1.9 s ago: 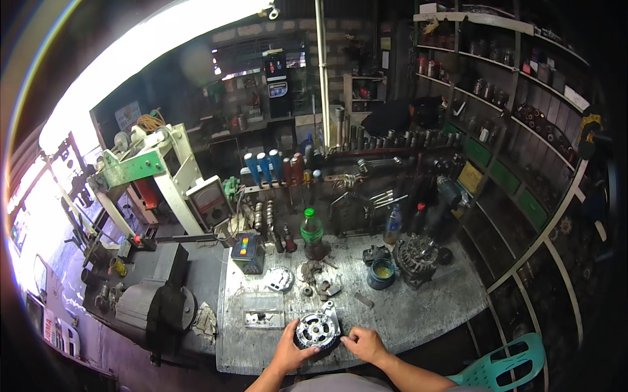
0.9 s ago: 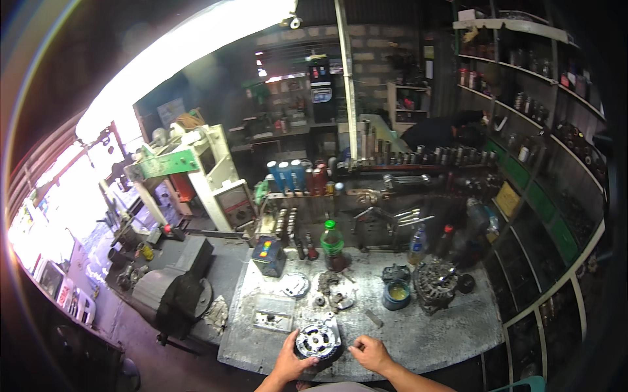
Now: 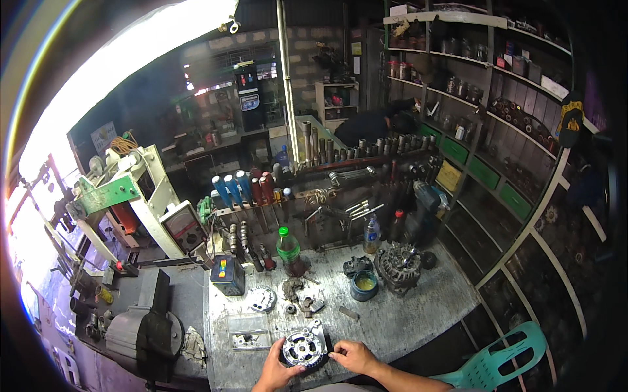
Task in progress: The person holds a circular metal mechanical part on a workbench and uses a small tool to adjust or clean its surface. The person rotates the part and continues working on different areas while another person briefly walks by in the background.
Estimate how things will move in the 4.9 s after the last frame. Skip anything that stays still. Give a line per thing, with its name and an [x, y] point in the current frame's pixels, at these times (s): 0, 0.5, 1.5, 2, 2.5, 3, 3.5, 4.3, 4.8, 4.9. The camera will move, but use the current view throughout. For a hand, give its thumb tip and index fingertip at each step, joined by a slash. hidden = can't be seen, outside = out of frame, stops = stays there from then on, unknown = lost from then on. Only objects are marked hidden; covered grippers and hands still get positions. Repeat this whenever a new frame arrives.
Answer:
metal T-handle socket wrench: hidden hidden [321, 248] [352, 314] [343, 334] [339, 341] [328, 348] [337, 349] [325, 340] [323, 338]
left hand: [306, 369]/[280, 339] [310, 367]/[283, 340] [311, 371]/[281, 344] [312, 372]/[284, 338] [316, 370]/[287, 335] [318, 368]/[289, 334] [318, 368]/[287, 337] [316, 366]/[285, 337] [322, 365]/[286, 339] [321, 365]/[287, 339]
right hand: [329, 354]/[334, 352] [330, 301]/[328, 297] [312, 254]/[313, 254] [353, 322]/[342, 311] [343, 338]/[338, 335] [339, 352]/[337, 350] [336, 348]/[337, 346] [340, 346]/[339, 344] stops

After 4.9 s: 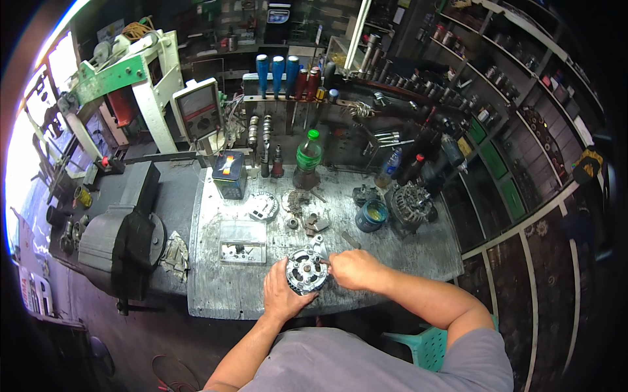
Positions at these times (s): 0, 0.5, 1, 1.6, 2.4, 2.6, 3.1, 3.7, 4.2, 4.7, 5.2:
metal T-handle socket wrench: [326, 263] [334, 285] [329, 273] [329, 284] [343, 280] [340, 286] [332, 288] [333, 244] [320, 237] [331, 225] [336, 233]
left hand: [314, 293]/[285, 257] [309, 294]/[286, 254] [310, 293]/[284, 255] [309, 294]/[284, 255] [308, 294]/[286, 253] [307, 295]/[286, 252] [310, 295]/[284, 256] [306, 295]/[286, 251] [311, 290]/[293, 248] [314, 292]/[303, 242] [309, 291]/[294, 247]
right hand: [339, 270]/[341, 270] [335, 278]/[335, 275] [339, 272]/[341, 273] [331, 278]/[333, 276] [338, 274]/[341, 275] [334, 278]/[337, 276] [320, 280]/[329, 276] [335, 239]/[330, 241] [321, 245]/[321, 239] [319, 217]/[322, 234] [328, 232]/[322, 241]

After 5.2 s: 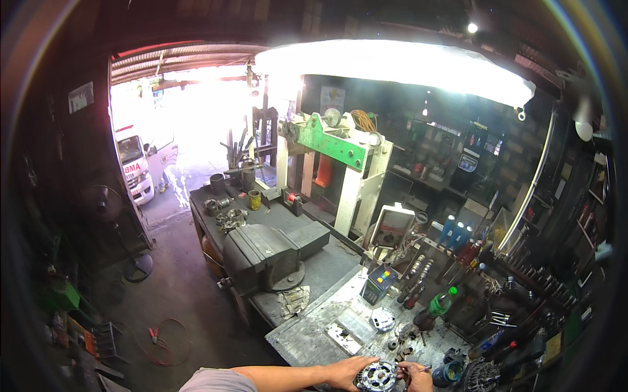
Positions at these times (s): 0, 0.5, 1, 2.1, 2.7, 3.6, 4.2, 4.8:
metal T-handle socket wrench: [414, 370] [431, 379] [405, 369] stops
right hand: [410, 366]/[400, 369] [430, 373]/[425, 362] [408, 372]/[407, 369] [405, 374]/[410, 376] [400, 378]/[404, 382] [403, 374]/[410, 378] [404, 373]/[405, 370] [407, 376]/[408, 375]

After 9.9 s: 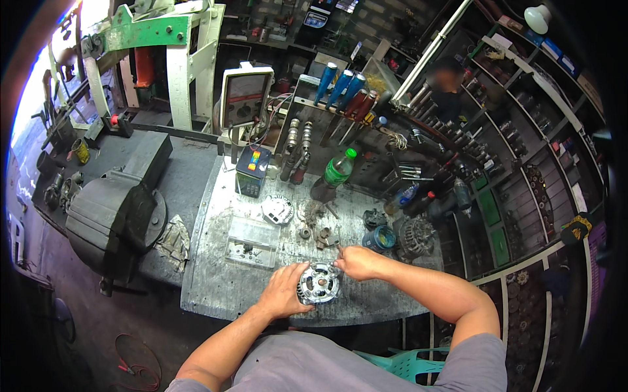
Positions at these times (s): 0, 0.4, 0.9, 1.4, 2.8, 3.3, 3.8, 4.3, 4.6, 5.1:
metal T-handle socket wrench: [341, 258] [344, 270] [343, 257] [349, 273] [347, 269] [341, 262] [339, 257] [346, 271] [338, 262] [346, 265]

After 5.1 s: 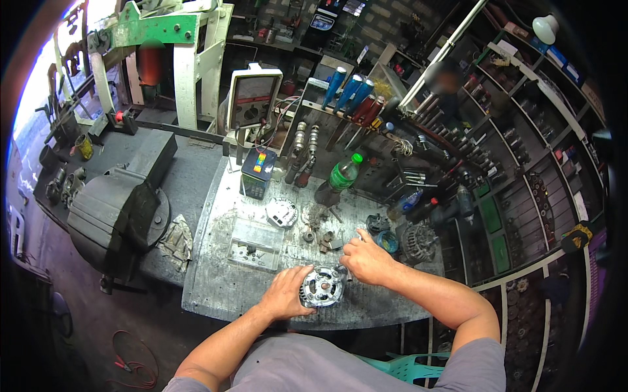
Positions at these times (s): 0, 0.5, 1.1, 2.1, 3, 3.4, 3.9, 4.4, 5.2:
metal T-handle socket wrench: [348, 269] [350, 273] [346, 263] [352, 272] [337, 265] [342, 267] [347, 280] [341, 281] [344, 268]
right hand: [351, 267]/[348, 263] [349, 268]/[345, 264] [345, 268]/[348, 266] [348, 267]/[350, 266] [341, 269]/[345, 266] [347, 267]/[343, 265] [344, 271]/[340, 268] [339, 276]/[345, 272] [348, 268]/[345, 266]

